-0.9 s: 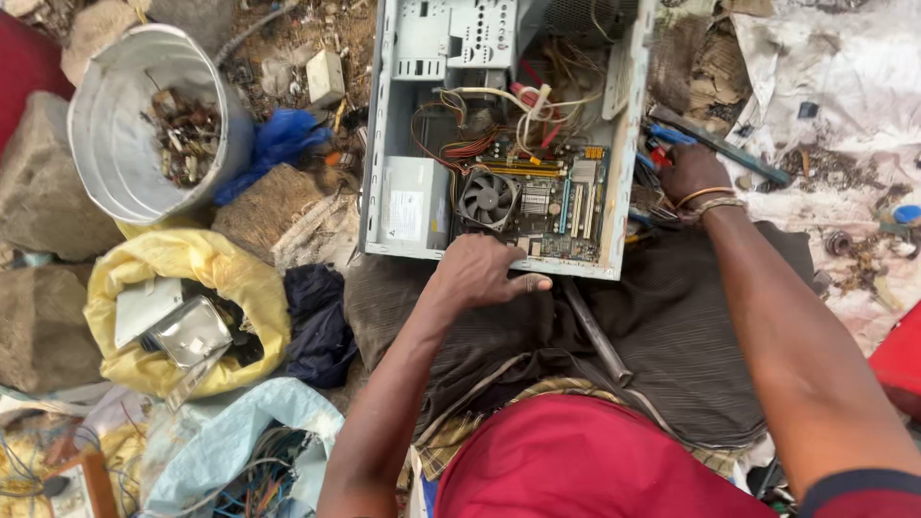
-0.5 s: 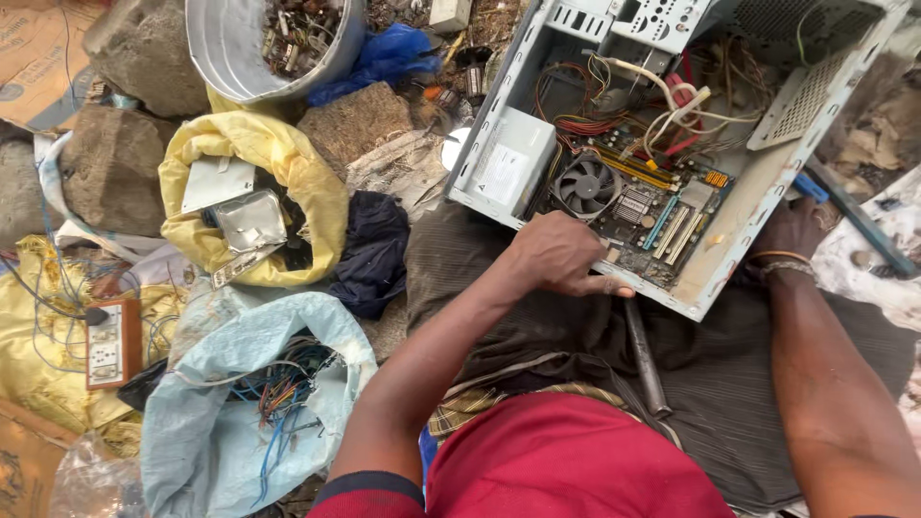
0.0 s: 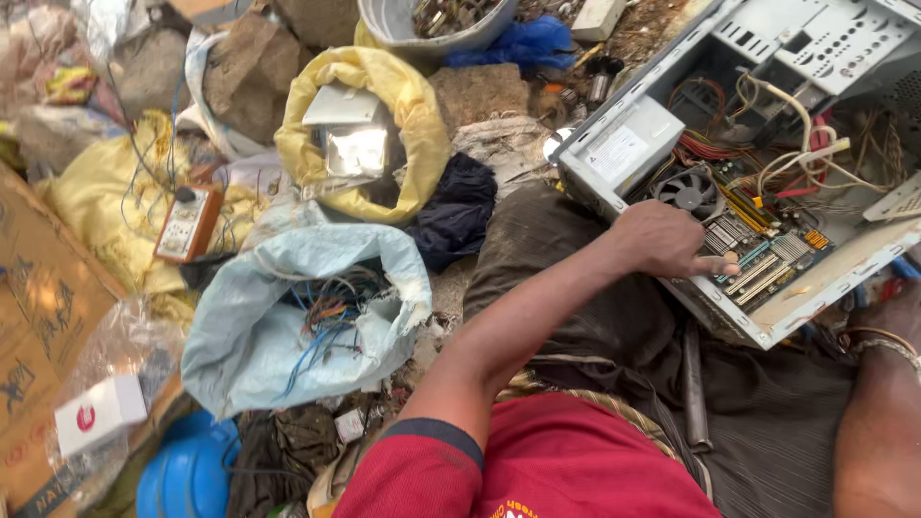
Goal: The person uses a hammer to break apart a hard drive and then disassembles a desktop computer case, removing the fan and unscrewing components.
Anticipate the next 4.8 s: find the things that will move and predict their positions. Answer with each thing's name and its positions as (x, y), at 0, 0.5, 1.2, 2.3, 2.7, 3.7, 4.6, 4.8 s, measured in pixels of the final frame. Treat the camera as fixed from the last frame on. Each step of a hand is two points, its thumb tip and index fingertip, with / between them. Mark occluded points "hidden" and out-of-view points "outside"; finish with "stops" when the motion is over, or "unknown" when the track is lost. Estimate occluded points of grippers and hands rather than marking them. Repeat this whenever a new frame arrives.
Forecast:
open desktop computer case: (763, 165) (763, 159) (700, 201) stops
red-handled screwdriver: hidden hidden outside (757, 185) (789, 213) (920, 267) outside outside
metal-handled hammer: (694, 386) (694, 386) (694, 386) (846, 357) (868, 332) outside stops
left hand: (733, 277)/(659, 261) (763, 344)/(698, 317) (827, 270)/(850, 232) (741, 200)/(721, 200) (751, 226)/(731, 221) (782, 271)/(785, 268) (872, 290)/(882, 277) (871, 291)/(877, 276)
right hand: (837, 299)/(899, 271) (880, 278)/(905, 276) outside outside outside (719, 346)/(775, 323) (909, 284)/outside (906, 286)/outside

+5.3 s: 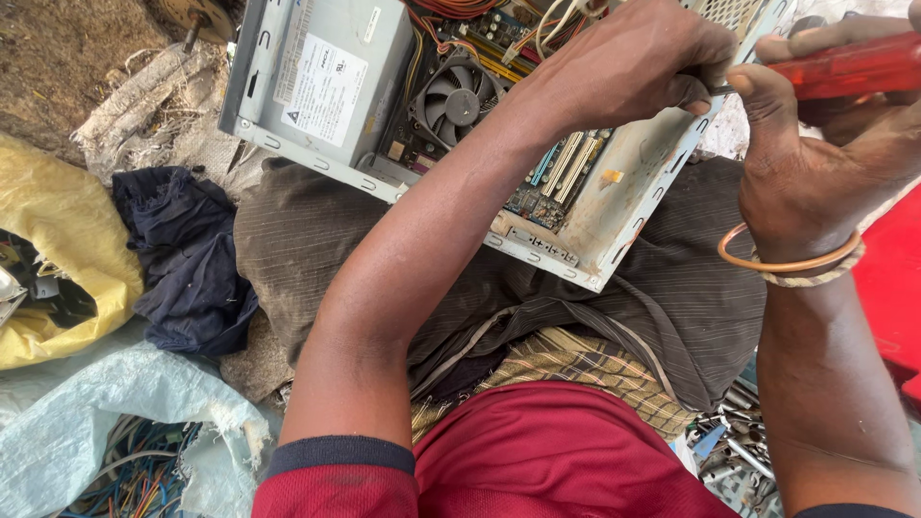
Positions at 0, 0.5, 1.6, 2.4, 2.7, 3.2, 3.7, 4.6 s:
red-handled screwdriver: (770, 81) (758, 108) (774, 74) (767, 58) (773, 81) (772, 59) (737, 73) (708, 235)
left hand: (709, 100)/(699, 77) (708, 120)/(712, 91) (724, 107)/(727, 71) (721, 96)/(710, 47) (701, 104)/(691, 59) unknown
right hand: (747, 97)/(887, 32) (738, 87)/(853, 36) (766, 95)/(810, 30) (718, 81)/(755, 41) (700, 86)/(765, 39) (729, 91)/(741, 76) (673, 93)/(714, 68) (674, 243)/(720, 215)

